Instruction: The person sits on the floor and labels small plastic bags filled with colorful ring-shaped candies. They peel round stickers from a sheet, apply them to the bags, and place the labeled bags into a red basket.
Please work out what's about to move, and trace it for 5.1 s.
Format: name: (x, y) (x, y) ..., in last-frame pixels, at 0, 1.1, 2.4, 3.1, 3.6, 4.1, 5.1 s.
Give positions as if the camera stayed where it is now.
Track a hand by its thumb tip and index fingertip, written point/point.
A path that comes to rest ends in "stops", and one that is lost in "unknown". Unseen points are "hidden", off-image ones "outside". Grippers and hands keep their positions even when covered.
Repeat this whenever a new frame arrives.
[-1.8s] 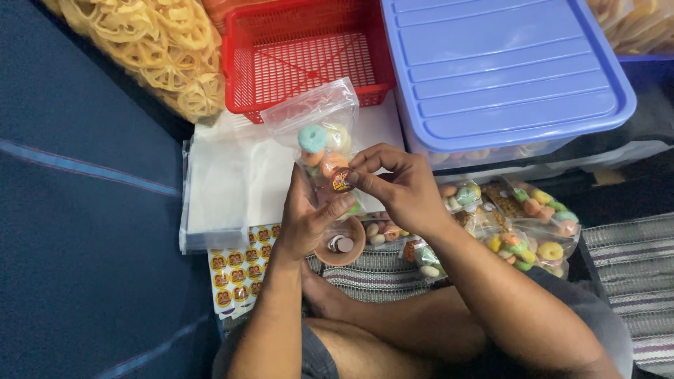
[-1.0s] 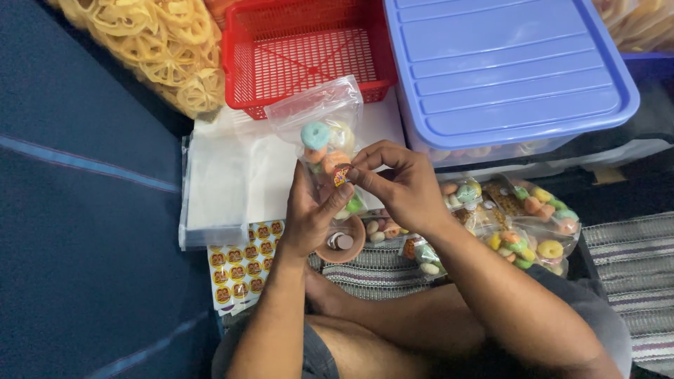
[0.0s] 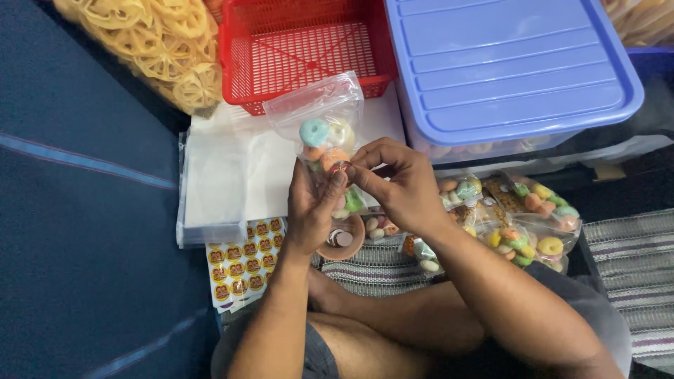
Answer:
left hand: (341, 176)/(327, 142) (313, 173)/(317, 145) (303, 173)/(316, 142) (312, 177)/(314, 141) (305, 174)/(306, 141) (312, 174)/(321, 148) (309, 161)/(302, 154)
right hand: (344, 171)/(351, 172) (345, 169)/(350, 166) (362, 156)/(345, 130) (360, 160)/(344, 133) (356, 161)/(343, 132) (356, 150)/(343, 130) (337, 182)/(342, 138)

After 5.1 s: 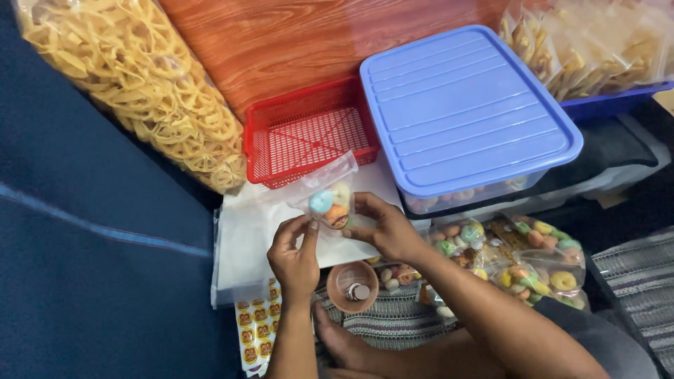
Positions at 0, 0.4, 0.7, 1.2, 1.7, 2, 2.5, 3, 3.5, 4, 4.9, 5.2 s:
clear candy bag with blue and cream rings on top: (327, 197) (347, 216) (317, 201) (334, 204) (338, 204) (339, 207) (324, 209) (323, 208) (328, 207) (292, 145) (265, 96) (267, 95)
round brown logo sticker: (340, 221) (335, 224) (329, 226) (340, 224) (346, 230) (348, 235) (334, 234) (334, 233) (335, 232) (305, 176) (274, 117) (275, 112)
left hand: (315, 221)/(309, 217) (322, 240)/(302, 202) (317, 230)/(320, 212) (348, 234)/(342, 211) (349, 238)/(337, 208) (351, 241)/(339, 210) (323, 228)/(327, 205) (313, 226)/(322, 206) (337, 228)/(302, 205) (294, 166)/(274, 146) (267, 126)/(250, 106) (276, 138)/(256, 117)
right hand: (339, 237)/(340, 200) (353, 233)/(345, 199) (342, 229)/(336, 211) (345, 218)/(350, 202) (342, 219)/(340, 198) (342, 224)/(337, 203) (340, 230)/(332, 205) (334, 240)/(331, 203) (332, 238)/(337, 206) (304, 181)/(314, 150) (279, 121)/(285, 91) (281, 117)/(294, 90)

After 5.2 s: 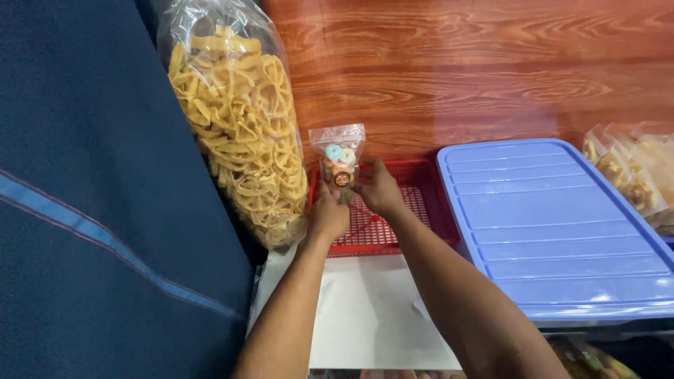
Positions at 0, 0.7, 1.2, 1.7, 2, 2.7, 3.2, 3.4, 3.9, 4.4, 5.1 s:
clear candy bag with blue and cream rings on top: (339, 162) (328, 162) (328, 164) (343, 189) stops
round brown logo sticker: hidden hidden hidden hidden hidden hidden hidden hidden (487, 368) outside hidden
left hand: (340, 205)/(321, 179) (345, 198)/(320, 180) (343, 202)/(317, 181) (411, 304)/(412, 308) (409, 376)/(422, 377) outside outside outside/(427, 374) (484, 361)/(488, 347) (474, 376)/(492, 376) outside/(454, 355)
right hand: (346, 184)/(362, 161) (345, 185)/(348, 169) (350, 187)/(357, 173) (392, 273)/(389, 256) outside outside outside outside outside (496, 378)/outside (484, 362)/(459, 343)

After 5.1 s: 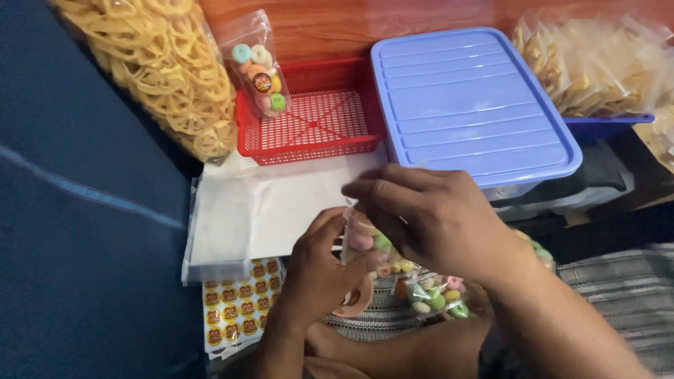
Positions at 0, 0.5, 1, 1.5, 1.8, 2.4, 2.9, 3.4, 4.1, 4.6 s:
clear candy bag with orange, yellow and pink rings on top: (365, 234) (316, 196) (324, 191) (325, 209) (323, 203) stops
round brown logo sticker: hidden hidden hidden (294, 218) (315, 207) (328, 217) (335, 218) (335, 225) (334, 216) (335, 217)
left hand: (381, 254)/(367, 224) (335, 226)/(321, 201) (340, 215)/(322, 197) (318, 209)/(298, 214) (310, 205)/(312, 196) (323, 214)/(315, 205) (323, 211)/(329, 204) (341, 228)/(336, 220) (331, 212)/(330, 207) (337, 217)/(333, 210)
right hand: (368, 206)/(350, 195) (340, 209)/(356, 147) (339, 199)/(345, 159) (341, 207)/(355, 180) (340, 201)/(346, 180) (336, 219)/(331, 213) (344, 209)/(342, 216) (340, 219)/(336, 209) (344, 209)/(336, 212) (343, 218)/(340, 219)

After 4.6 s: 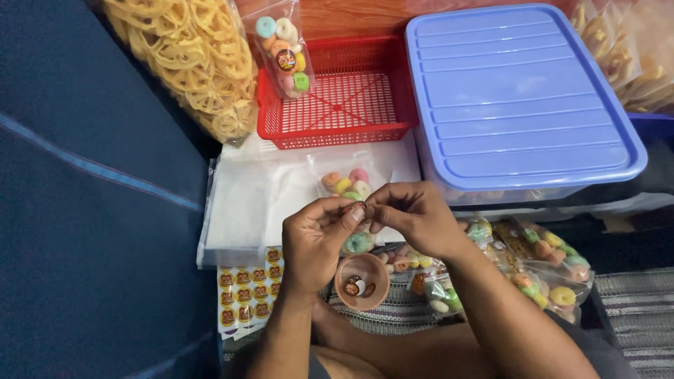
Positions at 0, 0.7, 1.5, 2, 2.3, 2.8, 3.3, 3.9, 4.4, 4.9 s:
round brown logo sticker: (357, 211) (351, 216) (357, 229) (362, 223) (351, 221) (351, 224) (352, 214) (349, 213) (353, 204) (353, 200)
left hand: (359, 210)/(356, 203) (356, 214)/(357, 205) (362, 226)/(369, 219) (364, 221)/(371, 213) (352, 218)/(356, 208) (355, 222)/(359, 212) (357, 214)/(361, 210) (353, 212)/(354, 205) (364, 207)/(349, 196) (355, 206)/(352, 205)
right hand: (366, 212)/(362, 212) (359, 231)/(357, 229) (363, 246)/(364, 242) (370, 240)/(370, 241) (366, 231)/(358, 230) (366, 233)/(360, 234) (363, 220)/(358, 225) (362, 221)/(355, 225) (367, 212)/(360, 214) (357, 207)/(356, 208)

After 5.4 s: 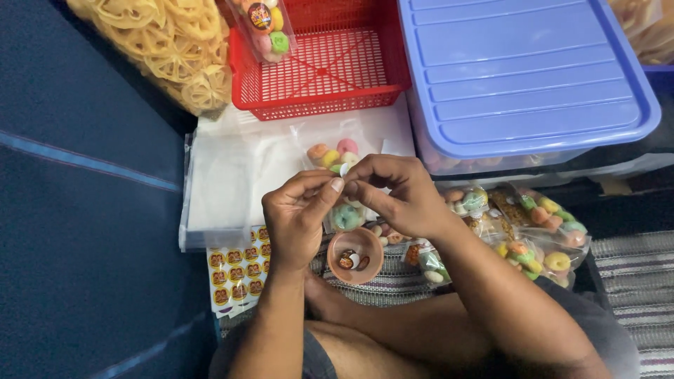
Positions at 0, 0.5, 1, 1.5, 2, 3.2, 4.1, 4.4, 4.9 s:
round brown logo sticker: (344, 173) (347, 179) (347, 178) (348, 189) (335, 173) (335, 181) (348, 193) (346, 190) (334, 188)
left hand: (339, 181)/(341, 180) (343, 188)/(344, 182) (331, 176)/(333, 176) (350, 185)/(343, 159) (342, 174)/(340, 171) (340, 181)/(340, 177) (351, 192)/(354, 188) (344, 189)/(348, 185) (337, 189)/(339, 184)
right hand: (344, 184)/(340, 184) (340, 185)/(339, 163) (347, 180)/(347, 167) (342, 185)/(347, 170) (343, 173)/(346, 171) (345, 189)/(342, 188) (354, 201)/(356, 199) (355, 197)/(350, 195) (352, 203)/(346, 195)

